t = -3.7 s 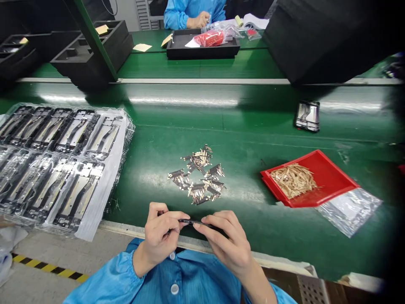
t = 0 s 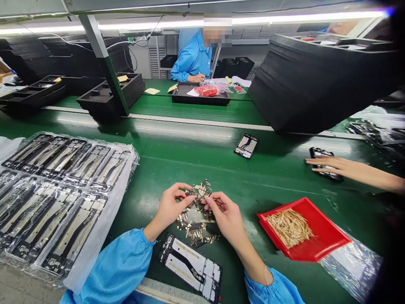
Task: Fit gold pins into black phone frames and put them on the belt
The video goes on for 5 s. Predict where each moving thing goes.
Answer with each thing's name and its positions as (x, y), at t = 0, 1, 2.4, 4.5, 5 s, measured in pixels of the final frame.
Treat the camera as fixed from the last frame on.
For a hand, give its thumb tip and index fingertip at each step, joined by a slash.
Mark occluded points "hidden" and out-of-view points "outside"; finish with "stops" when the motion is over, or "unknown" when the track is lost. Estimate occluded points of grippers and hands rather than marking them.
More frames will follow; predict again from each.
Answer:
left hand: (196, 197)/(194, 194) (193, 195)/(192, 202) (194, 199)/(197, 200) unknown
right hand: (206, 199)/(204, 203) (201, 211)/(195, 206) (200, 209)/(197, 210) (221, 256)/(223, 254) unknown

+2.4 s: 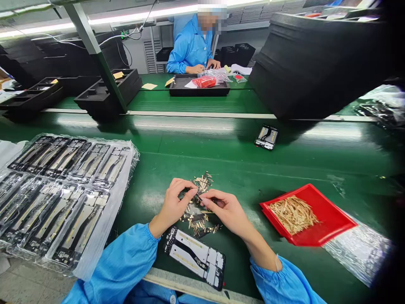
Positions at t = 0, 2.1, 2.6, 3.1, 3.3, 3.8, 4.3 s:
black phone frame: (195, 258) hidden hidden (205, 267) stops
right hand: (201, 200)/(198, 201) (223, 244)/(226, 242) unknown

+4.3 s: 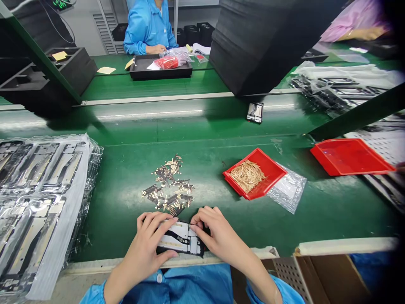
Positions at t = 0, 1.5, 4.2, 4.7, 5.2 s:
black phone frame: (180, 238) (178, 255) hidden (171, 112) (171, 112)
left hand: (176, 248)/(177, 220) (176, 267)/(174, 223) outside outside unknown

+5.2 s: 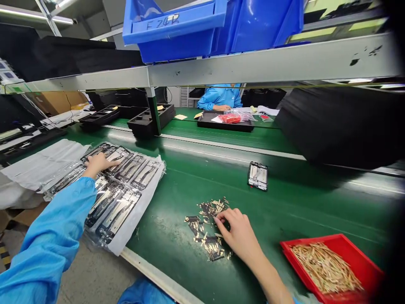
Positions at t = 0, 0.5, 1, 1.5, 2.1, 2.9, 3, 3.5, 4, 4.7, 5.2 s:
black phone frame: (120, 179) (179, 239) (206, 278) stops
right hand: (216, 217)/(218, 221) (216, 220)/(213, 225) (209, 221)/(208, 221) (212, 220)/(207, 218) (213, 217)/(210, 222) (313, 281)/(308, 269) (269, 279)/(259, 266) (251, 285)/(237, 272) (308, 280)/(302, 270) (227, 282)/(226, 290) (223, 281)/(223, 291)

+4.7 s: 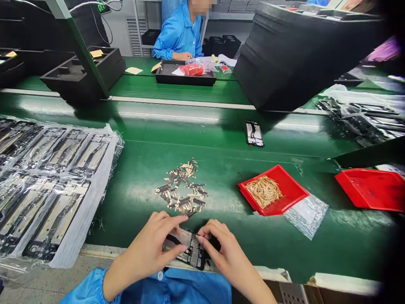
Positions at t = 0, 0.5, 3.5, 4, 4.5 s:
black phone frame: (185, 246) (183, 244) hidden hidden (186, 190)
left hand: (185, 246)/(188, 216) (172, 257)/(183, 218) unknown

